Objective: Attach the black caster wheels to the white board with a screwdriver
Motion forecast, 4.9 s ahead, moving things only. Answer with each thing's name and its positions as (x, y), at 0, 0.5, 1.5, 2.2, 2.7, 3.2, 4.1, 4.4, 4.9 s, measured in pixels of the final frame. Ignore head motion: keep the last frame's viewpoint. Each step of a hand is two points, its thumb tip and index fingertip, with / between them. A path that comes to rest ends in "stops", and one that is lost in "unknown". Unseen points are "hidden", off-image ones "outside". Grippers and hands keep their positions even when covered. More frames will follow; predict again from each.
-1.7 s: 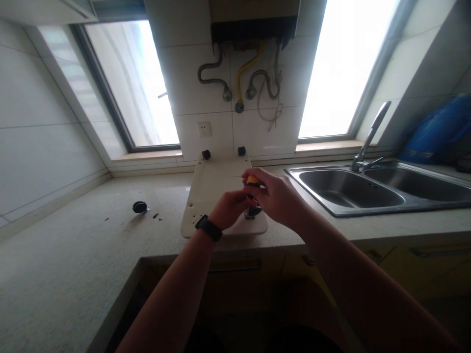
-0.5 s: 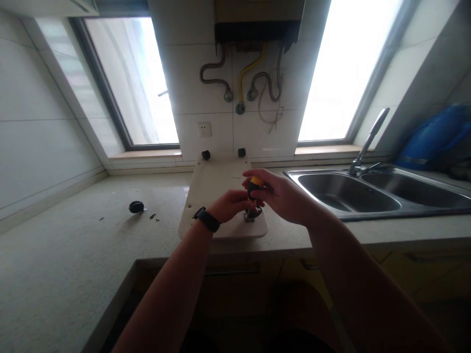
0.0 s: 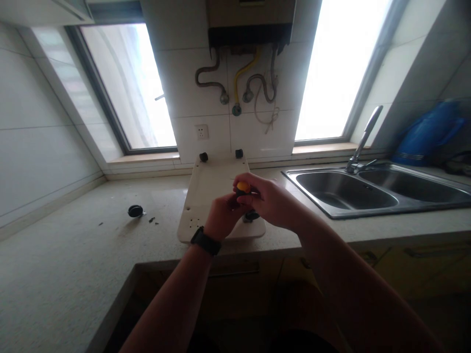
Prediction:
yellow and black screwdriver: (242, 193) (257, 191) (301, 224) (281, 246) (278, 267) (277, 284) (287, 243) (276, 213) (265, 206)
left hand: (254, 205)/(249, 204) (258, 204)/(260, 204) (249, 240)/(244, 216) (248, 242)/(246, 217) (238, 252)/(236, 223) (224, 248)/(225, 223) (220, 230)/(219, 213) (216, 230)/(215, 217) (235, 247)/(213, 217)
right hand: (242, 198)/(234, 189) (247, 192)/(254, 181) (296, 187)/(295, 189) (258, 217)/(259, 221) (252, 235)/(253, 235) (245, 249)/(242, 238) (271, 211)/(268, 209) (269, 189)/(265, 193) (261, 185)/(256, 189)

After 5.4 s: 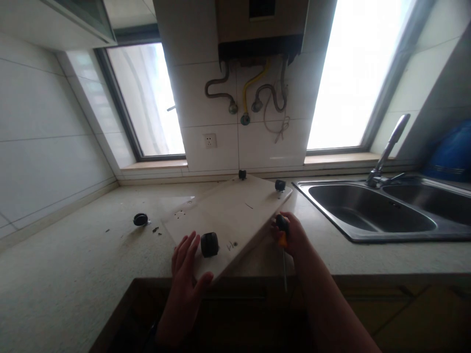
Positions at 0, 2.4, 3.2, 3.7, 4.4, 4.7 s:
yellow and black screwdriver: (283, 241) (250, 173) (224, 189) stops
white board with caster wheels: (228, 218) (247, 207) (244, 199) stops
left hand: (208, 268)/(200, 238) (195, 238)/(200, 218) (204, 254)/(198, 212) (204, 255)/(198, 213) (204, 252)/(198, 212) (205, 251)/(197, 212)
right hand: (280, 209)/(275, 216) (256, 144)/(255, 149) (221, 174)/(230, 173) (219, 175)/(224, 174) stops

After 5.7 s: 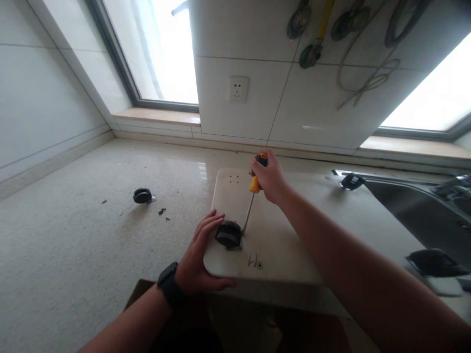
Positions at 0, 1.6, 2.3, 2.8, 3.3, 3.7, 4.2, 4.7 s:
yellow and black screwdriver: (255, 186) (246, 179) (251, 178) (248, 180) (244, 183) (243, 185) (247, 187) (264, 177)
white board with caster wheels: (302, 226) (302, 225) (301, 225) (301, 225) (301, 226) (302, 225) (305, 226) (311, 222)
right hand: (251, 161)/(257, 158) (241, 151)/(246, 141) (244, 149)/(249, 139) unknown

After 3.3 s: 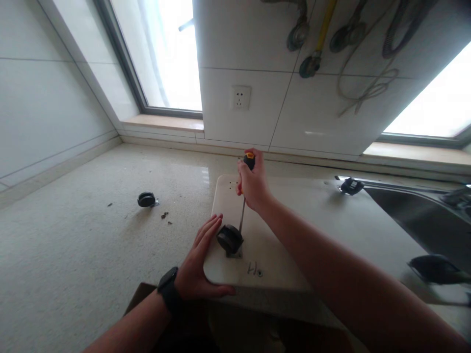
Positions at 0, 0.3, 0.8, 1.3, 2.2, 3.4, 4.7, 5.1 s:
yellow and black screwdriver: (245, 188) (243, 190) (248, 192) (264, 182) (267, 181) (251, 184) stops
white board with caster wheels: (302, 231) (304, 232) (309, 235) (321, 241) stops
small dark screw: (169, 223) (169, 223) (169, 223) (169, 223) (165, 220) (211, 235) (214, 238) (213, 239)
left hand: (234, 296)/(221, 222) (234, 295)/(219, 220) (236, 294)/(221, 219) (225, 304)/(225, 220) (170, 226)/(172, 225) (210, 237)/(205, 220) (213, 241)/(214, 222) (212, 243)/(214, 221)

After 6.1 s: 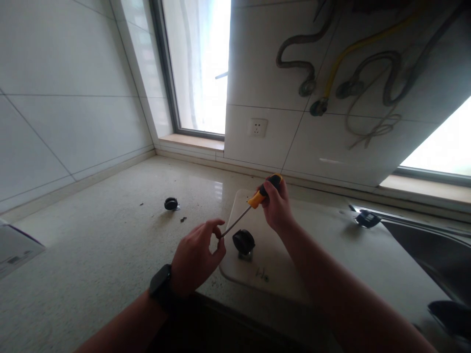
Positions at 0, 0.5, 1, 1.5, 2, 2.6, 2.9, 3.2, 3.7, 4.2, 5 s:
yellow and black screwdriver: (255, 201) (265, 198) (284, 209) (274, 219) (275, 221) (274, 222) (270, 221) stops
small dark screw: (220, 238) (229, 238) (253, 256) (252, 256) (253, 258) (252, 260) (254, 261) (258, 263) stops
left hand: (220, 240)/(223, 226) (229, 255)/(230, 234) (227, 255)/(235, 240) stops
right hand: (265, 182)/(269, 182) (277, 176)/(277, 179) (296, 180)/(296, 175) (281, 193)/(284, 182) (278, 197)/(283, 183) (277, 198)/(282, 184) (265, 201)/(280, 176) (284, 199)/(273, 174) (279, 199)/(271, 179) (279, 201)/(273, 179) (273, 202)/(271, 177)

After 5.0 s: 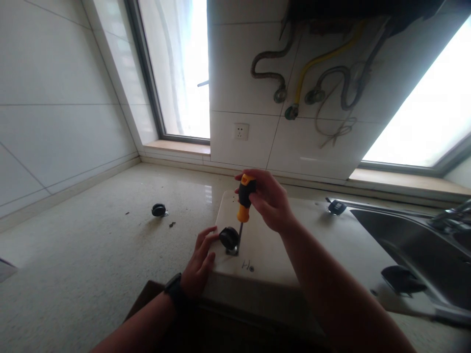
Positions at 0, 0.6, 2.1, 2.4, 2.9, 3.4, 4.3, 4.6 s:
yellow and black screwdriver: (244, 212) (249, 215) (253, 216) (256, 218) (259, 221) (255, 216) (253, 216) (258, 217)
left hand: (215, 251)/(222, 237) (215, 251)/(222, 237) (267, 233)/(257, 215) (264, 228)/(263, 224) (275, 241)/(263, 220) (260, 227)/(267, 223) (261, 227)/(261, 218) (264, 228)/(255, 219)
right hand: (249, 196)/(245, 175) (260, 194)/(249, 182) (246, 212)/(250, 192) (270, 202)/(255, 191) (261, 217)/(272, 192) (269, 210)/(264, 186) (261, 210)/(259, 186) (256, 210)/(266, 188)

